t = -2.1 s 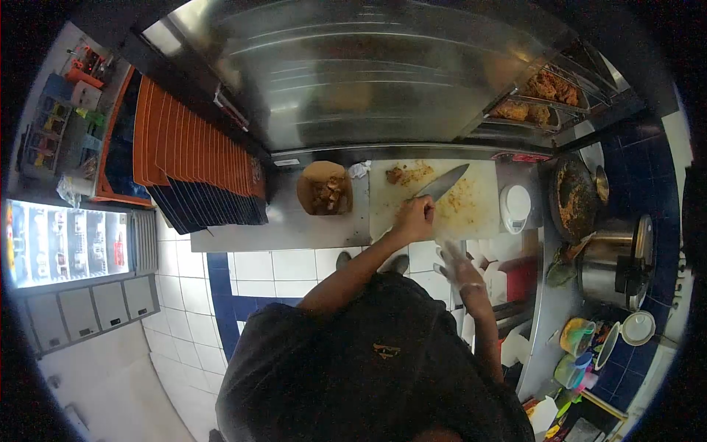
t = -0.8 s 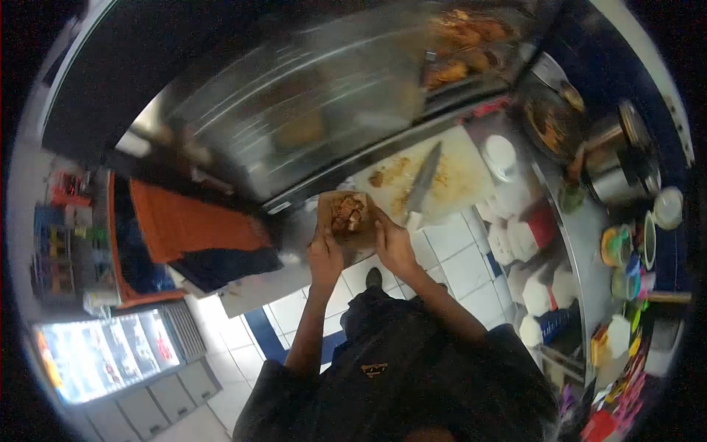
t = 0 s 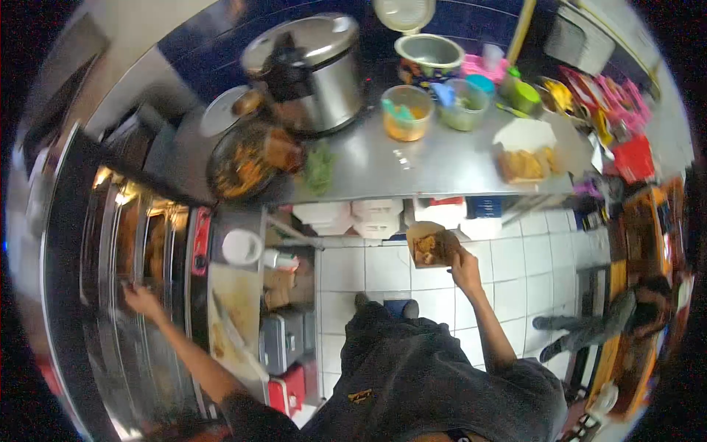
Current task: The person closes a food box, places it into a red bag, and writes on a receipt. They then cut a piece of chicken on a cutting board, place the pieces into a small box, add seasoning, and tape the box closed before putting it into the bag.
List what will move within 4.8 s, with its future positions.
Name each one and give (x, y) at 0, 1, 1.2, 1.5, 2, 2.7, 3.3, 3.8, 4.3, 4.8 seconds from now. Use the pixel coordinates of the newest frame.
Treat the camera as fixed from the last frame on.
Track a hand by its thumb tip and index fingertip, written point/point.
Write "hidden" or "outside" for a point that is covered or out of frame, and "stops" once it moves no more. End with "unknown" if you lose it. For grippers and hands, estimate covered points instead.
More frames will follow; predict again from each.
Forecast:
small brown paper food box: (431, 245) (455, 158) stops
lime green seasoning container: (525, 99) (525, 99) (524, 93) (522, 92) (522, 86) (510, 115) (499, 122) (509, 114) (507, 120) (505, 122)
round lime green lid: (527, 93) (527, 93) (525, 87) (521, 88) (522, 84) (501, 109) (492, 115) (507, 112) (509, 112) (506, 119)
left hand: (133, 277)/(122, 278) (292, 96)/(279, 90) (492, 75)/(485, 57) (492, 98)/(486, 72) (490, 98)/(485, 74) (505, 98)/(502, 73) (494, 128)/(484, 121) (513, 122)/(502, 98) (512, 124)/(499, 101) (502, 121)/(494, 108)
right hand: (456, 249)/(452, 245) (536, 98)/(537, 93) (534, 102)/(531, 83) (529, 105)/(522, 79) (528, 95)/(521, 88) (525, 113)/(525, 112) (507, 131)/(495, 123) (513, 131)/(500, 107) (510, 134)/(497, 114) (511, 132)/(496, 113)

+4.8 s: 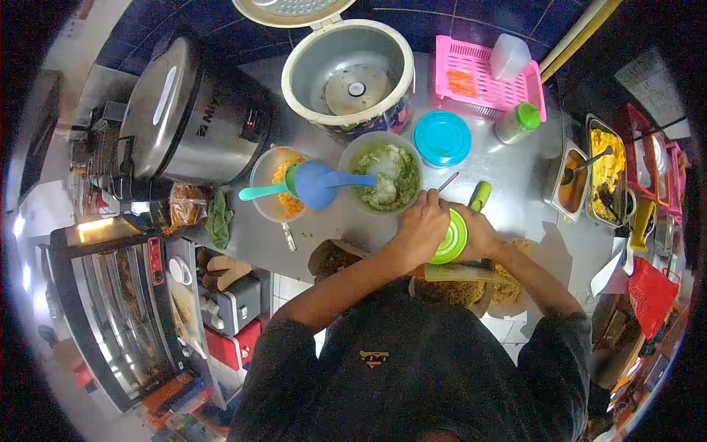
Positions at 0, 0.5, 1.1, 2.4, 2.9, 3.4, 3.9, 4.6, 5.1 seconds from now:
lime green seasoning container: (446, 234) (439, 224) stops
round lime green lid: (445, 236) (439, 249) (403, 255) (390, 250) stops
green and grey measuring spoon: (479, 199) (479, 199) (493, 214) (464, 218) (486, 215) (443, 257) (360, 281) (337, 315) (467, 218)
left hand: (438, 233)/(437, 205) (425, 253)/(430, 235) (393, 256)/(392, 245) (413, 233)/(412, 220) (413, 234)/(413, 219) (295, 250)/(295, 235) (268, 264)/(271, 255) (273, 265)/(276, 256) (288, 265)/(292, 255)
right hand: (446, 254)/(445, 205) (465, 242)/(462, 200) (501, 218)/(497, 209) (458, 219)/(454, 212) (485, 212)/(478, 208) (446, 252)/(445, 243) (357, 277)/(362, 264) (352, 311)/(342, 300) (459, 216)/(462, 208)

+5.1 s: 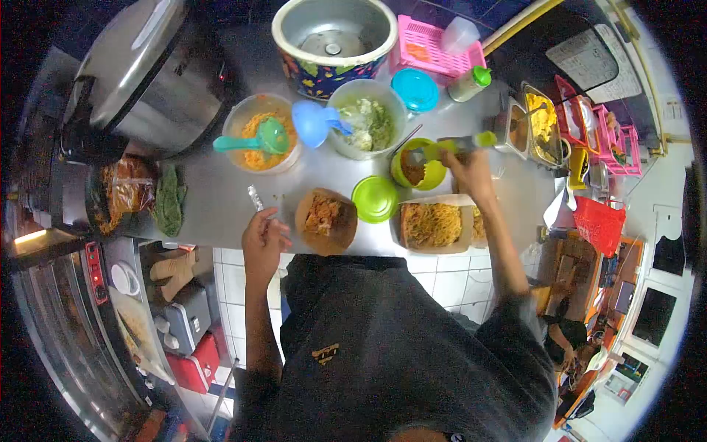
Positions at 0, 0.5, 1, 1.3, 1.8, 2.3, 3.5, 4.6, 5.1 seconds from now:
green and grey measuring spoon: (451, 148) (427, 146) (425, 148) (425, 148) (459, 151) (364, 227) (475, 157) (453, 139) (453, 139)
left hand: (276, 219)/(277, 208) (294, 214)/(294, 204) (295, 202)/(296, 193) (294, 199)/(295, 191) (279, 205)/(280, 196) (259, 225)/(260, 214) (270, 209)/(274, 200) (302, 214)/(301, 209) (301, 218)/(302, 200)
right hand: (443, 147)/(443, 142) (422, 151)/(423, 147) (420, 153)/(427, 151) (422, 153)/(424, 151) (455, 149)/(448, 150) (356, 230)/(353, 216) (482, 151)/(469, 163) (347, 237)/(355, 192) (338, 234)/(350, 206)

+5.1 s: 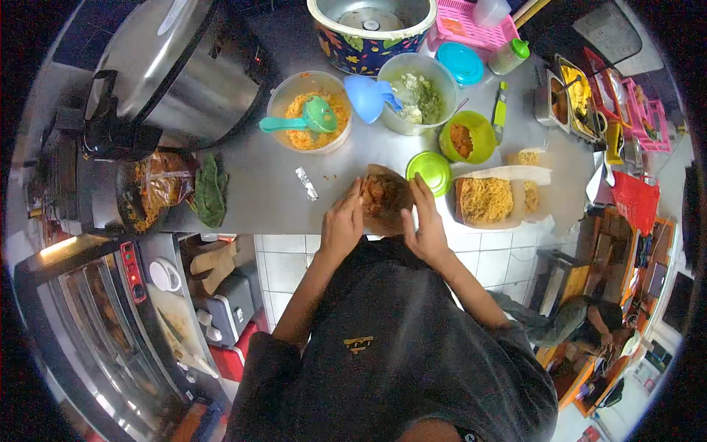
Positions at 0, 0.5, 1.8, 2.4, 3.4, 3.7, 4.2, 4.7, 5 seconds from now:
small brown paper food box: (383, 200) (373, 211) (375, 209) (377, 202) (375, 203) (378, 204) (384, 233) (476, 276) (530, 332)
left hand: (359, 197)/(359, 178) (368, 222)/(375, 197) (370, 212)/(363, 200) (376, 217)/(367, 197) (378, 220)/(363, 195) (377, 218)/(360, 191) (381, 236)/(366, 205) (490, 293)/(494, 263) (555, 341)/(570, 324)
right hand: (400, 210)/(410, 181) (388, 211)/(383, 193) (386, 222)/(387, 212) (381, 210)/(387, 211) (378, 236)/(384, 209) (381, 216)/(403, 209) (399, 242)/(420, 221) (493, 308)/(511, 292) (541, 349)/(551, 343)

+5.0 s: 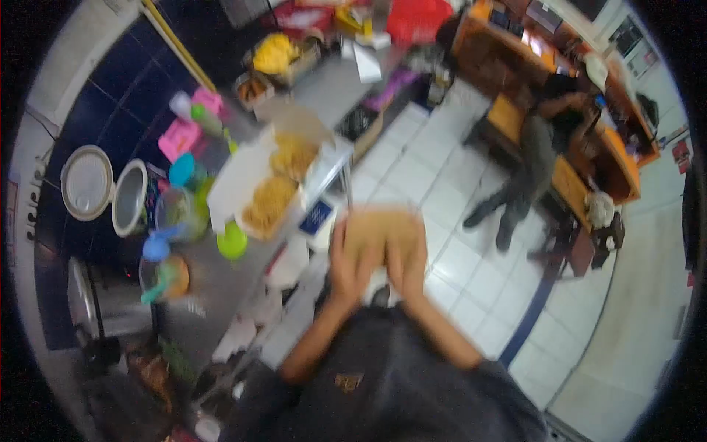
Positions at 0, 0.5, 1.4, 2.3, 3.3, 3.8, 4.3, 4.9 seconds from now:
small brown paper food box: (379, 236) (432, 121) (355, 48) (352, 53) (349, 52) (344, 55) (356, 53) (364, 60)
left hand: (374, 217)/(357, 188) (423, 104)/(406, 85) (351, 39)/(340, 46) (347, 45)/(336, 54) (344, 44)/(335, 53) (343, 47)/(330, 57) (351, 45)/(341, 53) (362, 51)/(348, 60)
right hand: (390, 237)/(407, 214) (443, 116)/(452, 100) (340, 30)/(336, 31) (327, 50)/(331, 53) (369, 41)/(369, 40) (338, 35)/(343, 46) (337, 32)/(341, 43) (338, 45)/(343, 49)

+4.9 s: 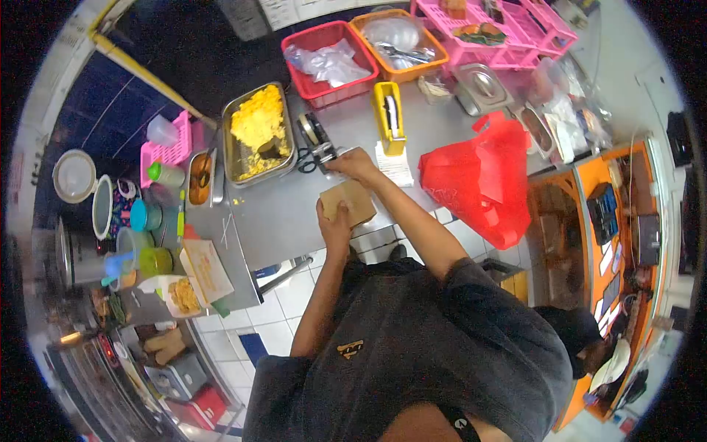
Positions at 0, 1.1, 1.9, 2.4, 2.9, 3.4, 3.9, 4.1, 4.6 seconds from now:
small brown paper food box: (347, 204) (508, 175) (471, 165) (462, 160) (464, 157) (466, 153) (466, 153) (466, 153) hidden
red carrier bag: (483, 180) (499, 145) (483, 173) (484, 167) (491, 168) (483, 165) (488, 166) (498, 160) (543, 146)
left hand: (343, 199)/(326, 193) (515, 158)/(499, 132) (466, 151)/(449, 146) (460, 141)/(441, 133) (465, 115)/(461, 116) (499, 202)/(490, 169) (488, 215)/(496, 201) (483, 196)/(487, 192) (539, 117)/(556, 101)
right hand: (326, 163)/(334, 167) (488, 180)/(486, 157) (498, 188)/(496, 178) (466, 181)/(460, 135) (455, 175)/(450, 143) (497, 139)/(492, 133) (510, 127)/(507, 120) (521, 119)/(519, 101) (560, 158)/(565, 132)

